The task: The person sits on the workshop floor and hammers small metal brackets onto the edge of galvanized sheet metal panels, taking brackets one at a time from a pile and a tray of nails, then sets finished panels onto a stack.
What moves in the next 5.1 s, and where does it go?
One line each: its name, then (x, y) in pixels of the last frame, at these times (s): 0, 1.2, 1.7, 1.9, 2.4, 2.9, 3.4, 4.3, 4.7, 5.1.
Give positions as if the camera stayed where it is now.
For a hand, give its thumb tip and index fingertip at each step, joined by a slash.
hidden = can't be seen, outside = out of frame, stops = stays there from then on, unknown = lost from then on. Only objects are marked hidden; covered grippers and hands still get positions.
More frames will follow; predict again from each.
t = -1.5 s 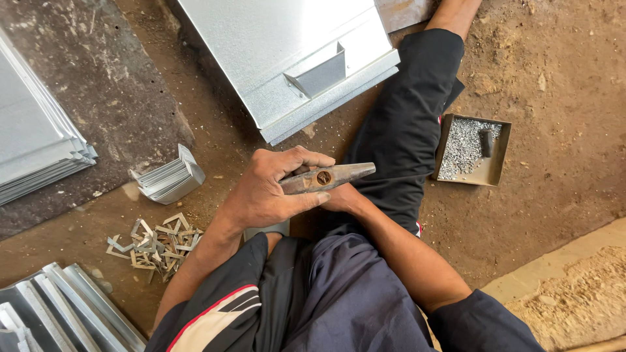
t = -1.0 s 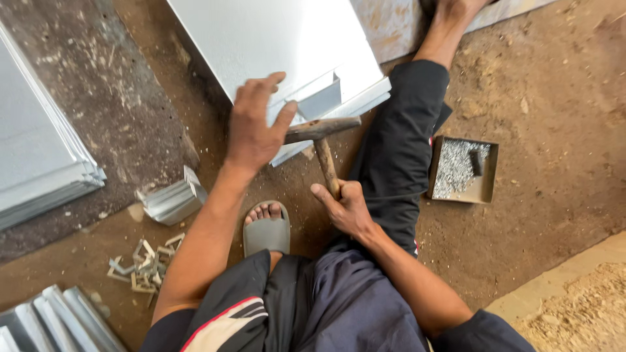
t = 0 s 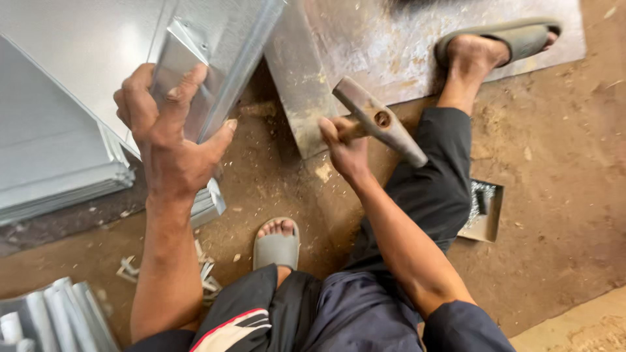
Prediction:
hammer with wooden handle: (364, 127) (360, 174) (348, 205) stops
galvanized sheet metal panel: (181, 59) (205, 62) (51, 84) outside outside outside outside stops
galvanized sheet metal panel: (44, 132) (44, 132) (44, 132) (44, 132) (44, 132) (44, 132) (44, 132) outside (63, 77) (240, 47)
left hand: (232, 130)/(202, 80) (249, 158)/(215, 115) (106, 198)/(46, 149) outside outside outside outside (6, 158)/(7, 135) unknown
right hand: (315, 108)/(322, 129) (353, 220)/(361, 235) (345, 219)/(361, 227) (381, 164)/(383, 164) (359, 162)/(368, 164) (360, 160)/(367, 163) (366, 161)/(372, 162) (367, 188)/(369, 192) (368, 189)/(368, 191) (353, 180)/(345, 177)

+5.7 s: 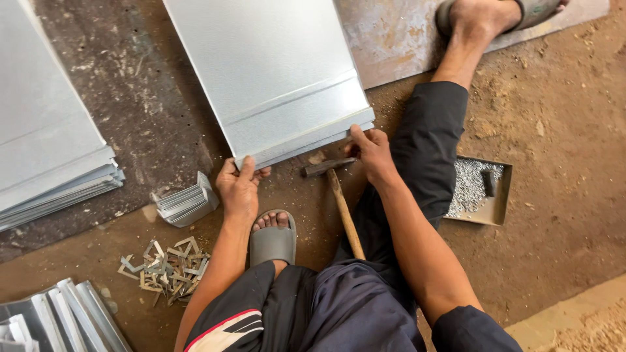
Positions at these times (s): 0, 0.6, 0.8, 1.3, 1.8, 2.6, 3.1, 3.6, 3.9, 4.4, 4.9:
small folded metal bracket: hidden hidden hidden (210, 208) (305, 200) (317, 187) (287, 116) (309, 115) (307, 115) (299, 117) (297, 111)
small folded metal bracket: hidden hidden hidden (201, 213) (298, 202) (256, 187) (240, 192) (219, 198) stops
left hand: (248, 157)/(249, 156) (193, 217)/(184, 212) (191, 220)/(184, 214) (208, 222)/(201, 218) (295, 211)/(299, 201) (256, 195)/(251, 198) (253, 160)/(250, 152) (300, 114)/(299, 112) (298, 115)/(298, 112) (333, 171)/(334, 165) (337, 150)/(323, 109)
right hand: (351, 120)/(346, 136) (340, 187)/(336, 190) (325, 191)/(323, 196) (319, 193)/(317, 194) (315, 201)/(313, 205) (322, 191)/(322, 199) (317, 145)/(314, 157) (465, 202)/(472, 197) (449, 198)/(452, 198) (450, 195)/(453, 193) (465, 188)/(466, 185)

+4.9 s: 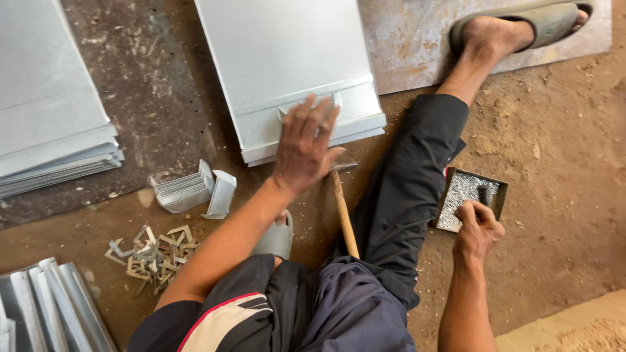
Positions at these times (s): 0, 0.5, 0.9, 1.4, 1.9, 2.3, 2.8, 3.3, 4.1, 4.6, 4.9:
hammer with wooden handle: (340, 202) (340, 202) (340, 202) (340, 202) (363, 206) (359, 164) (363, 171) (350, 154) (370, 166) (350, 151) (347, 151)
galvanized sheet metal panel: (291, 64) (291, 64) (291, 64) (288, 72) (278, 77) stops
small folded metal bracket: (311, 110) (313, 115) (307, 116) (311, 105) (309, 119) (308, 122) (305, 122) (305, 119) (303, 119) stops
left hand: (344, 152)/(337, 110) (309, 128)/(318, 102) (301, 133)/(314, 102) (316, 145)/(311, 86) (302, 139)/(315, 109) (335, 152)/(315, 109) (329, 149)/(314, 109) (332, 153)/(313, 108) (328, 151)/(314, 108) stops
right hand: (464, 203)/(465, 199) (347, 156)/(349, 149) (331, 161)/(331, 157) (342, 142)/(346, 137) (361, 227)/(359, 219) (360, 189)/(361, 206) (358, 187)/(355, 200) (353, 185)/(357, 204) (356, 184)/(349, 196) (351, 183)/(347, 197) (347, 177)/(347, 194)

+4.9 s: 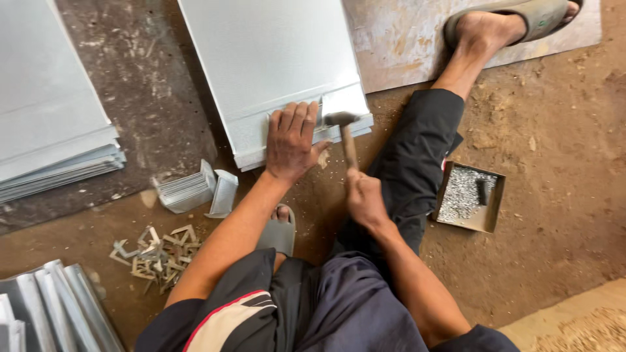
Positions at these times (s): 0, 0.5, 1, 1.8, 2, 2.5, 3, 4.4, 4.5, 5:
hammer with wooden handle: (348, 147) (358, 137) (344, 194) (348, 200) (348, 200) (348, 200) (348, 200) (372, 154) (349, 141) (403, 163)
small folded metal bracket: (301, 114) (304, 116) (309, 116) (305, 124) (309, 114) (304, 115) (303, 92) (304, 125) stops
left hand: (329, 145)/(313, 103) (330, 147)/(312, 104) (331, 149)/(314, 105) (316, 168)/(312, 143) (327, 154)/(319, 107) (305, 137)/(314, 100) (314, 136)/(306, 75) (307, 146)/(315, 111) stops
right hand: (348, 172)/(349, 189) (354, 149)/(350, 171) (334, 209)/(346, 226) (469, 195)/(465, 205) (449, 185)/(451, 180) (330, 168)/(329, 165) (338, 131)/(341, 127) (370, 171)/(364, 183) (353, 168)/(362, 186) (386, 180)/(371, 188)

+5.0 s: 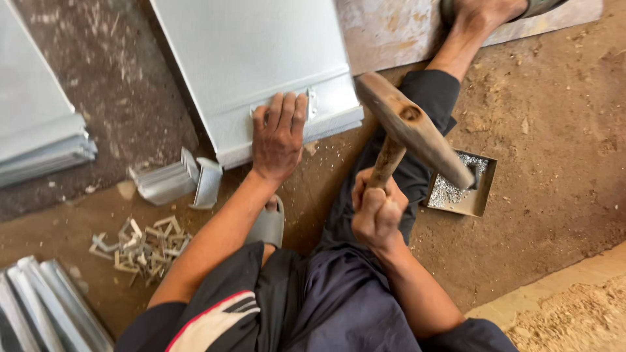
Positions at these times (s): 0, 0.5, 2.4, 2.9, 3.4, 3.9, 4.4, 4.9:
hammer with wooden handle: (393, 152) (336, 121) (315, 176) (315, 176) (321, 173) (326, 170) (329, 168) (339, 149)
galvanized sheet metal panel: (256, 61) (256, 61) (256, 61) (256, 61) (281, 46) stops
small folded metal bracket: (290, 109) (289, 107) (301, 88) (301, 88) (313, 75) (312, 93) (312, 93) (317, 91)
left hand: (293, 129)/(300, 94) (291, 126)/(300, 94) (281, 137)/(262, 102) (282, 136)/(280, 119) (290, 136)/(282, 112) (289, 144)/(292, 120) (297, 146)/(291, 120) (309, 82)/(307, 79)
right hand: (375, 170)/(360, 178) (340, 164)/(343, 175) unknown

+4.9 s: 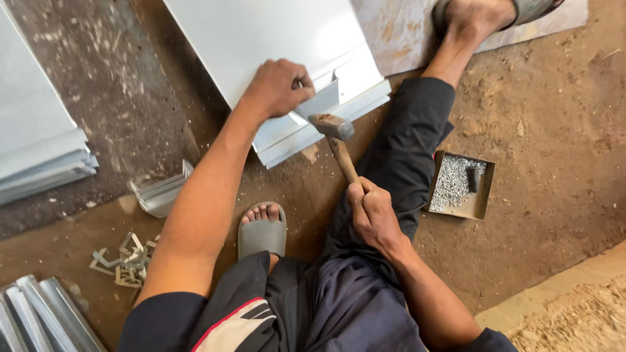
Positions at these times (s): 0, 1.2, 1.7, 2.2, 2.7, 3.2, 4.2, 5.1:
hammer with wooden handle: (343, 158) (357, 171) (329, 148) (357, 182) (347, 194) (347, 194) hidden (345, 150)
galvanized sheet metal panel: (277, 57) (277, 57) (277, 57) (277, 57) (277, 57) (277, 57) (298, 42) (286, 63)
small folded metal bracket: (319, 101) (318, 101) (319, 96) (317, 100) (315, 107) (316, 106) (330, 60) (324, 105)
left hand: (311, 93)/(308, 89) (311, 95)/(307, 90) (311, 97)/(305, 88) (311, 95)/(306, 81) (310, 98)/(304, 86) (299, 121)/(291, 104) (293, 141)/(292, 108) (299, 161)/(305, 136)
right hand: (351, 182)/(353, 199) (346, 181)/(342, 194) (338, 178)/(337, 191) (358, 205)/(358, 228) (446, 185)/(455, 179) (460, 186)/(459, 198) (306, 125)/(305, 118) (358, 177)/(360, 197)

